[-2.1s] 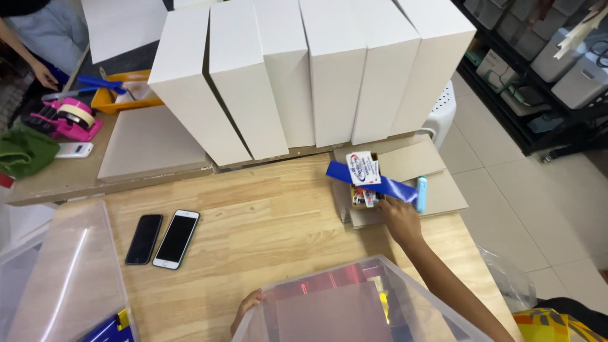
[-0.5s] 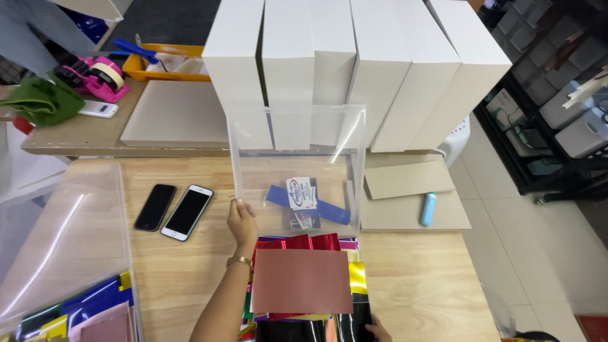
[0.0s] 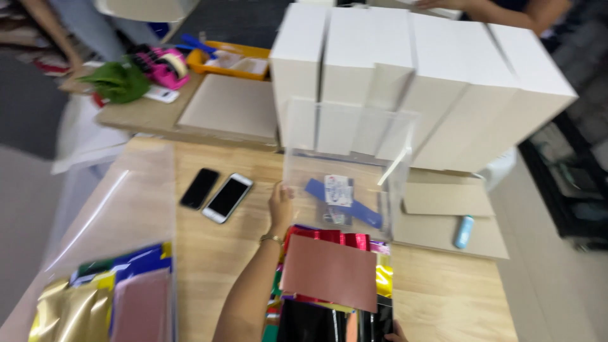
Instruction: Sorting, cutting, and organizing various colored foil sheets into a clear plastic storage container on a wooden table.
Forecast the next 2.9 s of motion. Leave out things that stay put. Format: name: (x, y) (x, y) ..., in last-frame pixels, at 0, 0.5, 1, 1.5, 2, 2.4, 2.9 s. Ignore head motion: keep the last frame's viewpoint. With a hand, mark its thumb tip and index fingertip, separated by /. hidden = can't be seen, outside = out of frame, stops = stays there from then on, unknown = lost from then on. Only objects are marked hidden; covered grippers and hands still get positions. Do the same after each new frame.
clear plastic case with gold, blue and pink foil sheets: (106, 271) (106, 271) (100, 302) outside (159, 306) (192, 262) (202, 265)
left hand: (287, 189)/(286, 182) outside outside unknown

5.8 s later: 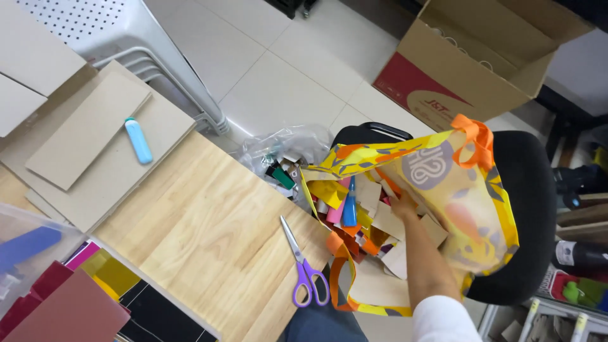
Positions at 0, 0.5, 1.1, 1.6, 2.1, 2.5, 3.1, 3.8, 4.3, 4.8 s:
red foil sheet with white backing: (388, 186) (389, 177) outside outside outside outside outside outside outside outside
right hand: (389, 196)/(396, 189) (392, 189)/(396, 185) outside outside outside outside outside outside outside outside

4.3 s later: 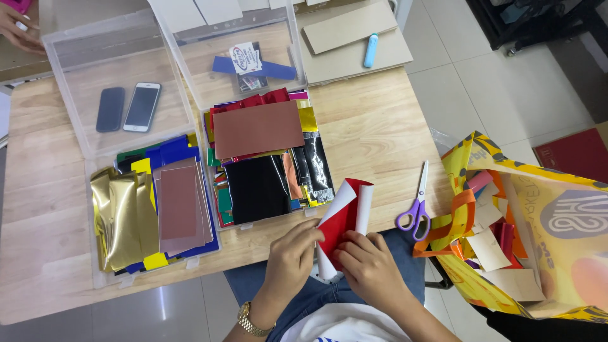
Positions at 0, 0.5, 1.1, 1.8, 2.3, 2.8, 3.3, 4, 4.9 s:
red foil sheet with white backing: (342, 226) (336, 230) (331, 271) (335, 280) (340, 288) (345, 297) (339, 294) (352, 295) (349, 289)
left hand: (313, 237)/(323, 236) (313, 238)/(315, 215) (322, 265)/(328, 265) (326, 280)/(329, 277) (325, 284)/(329, 278) (343, 301)/(334, 298) (340, 303)/(331, 296) (337, 286)/(338, 291) (335, 283)/(337, 284)
right hand: (342, 256)/(341, 257) (356, 254)/(349, 246) (332, 276)/(331, 262) (344, 277)/(342, 279) (340, 277)/(350, 275) (344, 286)/(354, 301) (346, 292)/(354, 290) (349, 303)/(357, 298) (342, 297)/(350, 287)

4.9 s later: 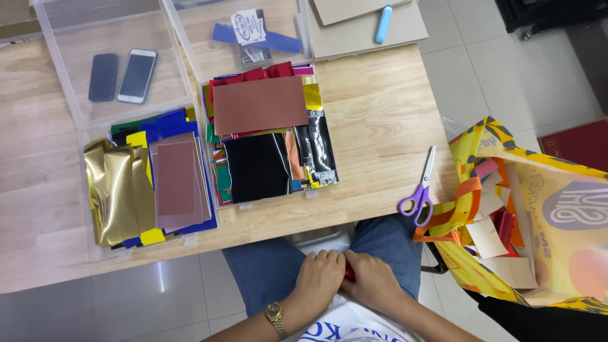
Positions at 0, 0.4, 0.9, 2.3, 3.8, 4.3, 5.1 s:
red foil sheet with white backing: (348, 272) (347, 273) (352, 279) (341, 276) (349, 323) (356, 314) (348, 294)
left hand: (334, 265)/(336, 266) (334, 276)/(340, 274) (336, 267)/(338, 275) (331, 271)/(333, 275) (348, 333)/(334, 326) (339, 309)/(339, 306) (356, 306)/(331, 298)
right hand: (340, 279)/(349, 270) (350, 277)/(351, 275) (342, 288)/(360, 291) (340, 282)/(352, 277) (348, 332)/(357, 331) (345, 334)/(360, 320) (345, 317)/(362, 299)

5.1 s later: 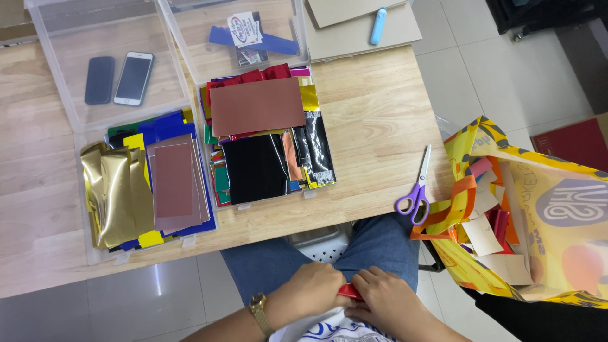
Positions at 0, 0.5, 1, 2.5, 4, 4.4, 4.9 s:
red foil sheet with white backing: (348, 292) (354, 298) (349, 275) (355, 269) (351, 269) (345, 268) (350, 263)
left hand: (356, 303)/(331, 296) (357, 311)/(333, 300) (344, 284)/(336, 271) (335, 261)/(339, 263) (331, 265)/(332, 264) (345, 280)/(331, 277) (333, 268)/(328, 267)
right hand: (345, 315)/(361, 297) (342, 310)/(367, 298) (347, 282)/(362, 276) (350, 278)/(366, 262) (362, 272)/(367, 270) (355, 266)/(365, 264) (363, 266)/(370, 268)

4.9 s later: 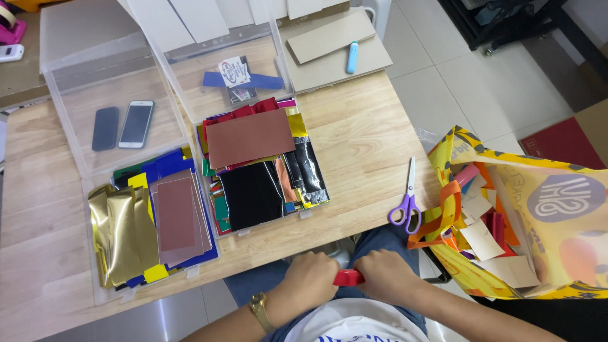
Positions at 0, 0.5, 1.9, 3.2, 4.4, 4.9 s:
left hand: (331, 284)/(327, 282) (351, 295)/(328, 288) (334, 302)/(320, 299) (328, 276)/(327, 283) (332, 271)/(325, 278) (330, 271)/(325, 273)
right hand: (362, 280)/(368, 281) (356, 273)/(368, 270) (354, 287)/(366, 278) (358, 276)/(358, 282) (350, 274)/(353, 279) (353, 276)/(358, 277)

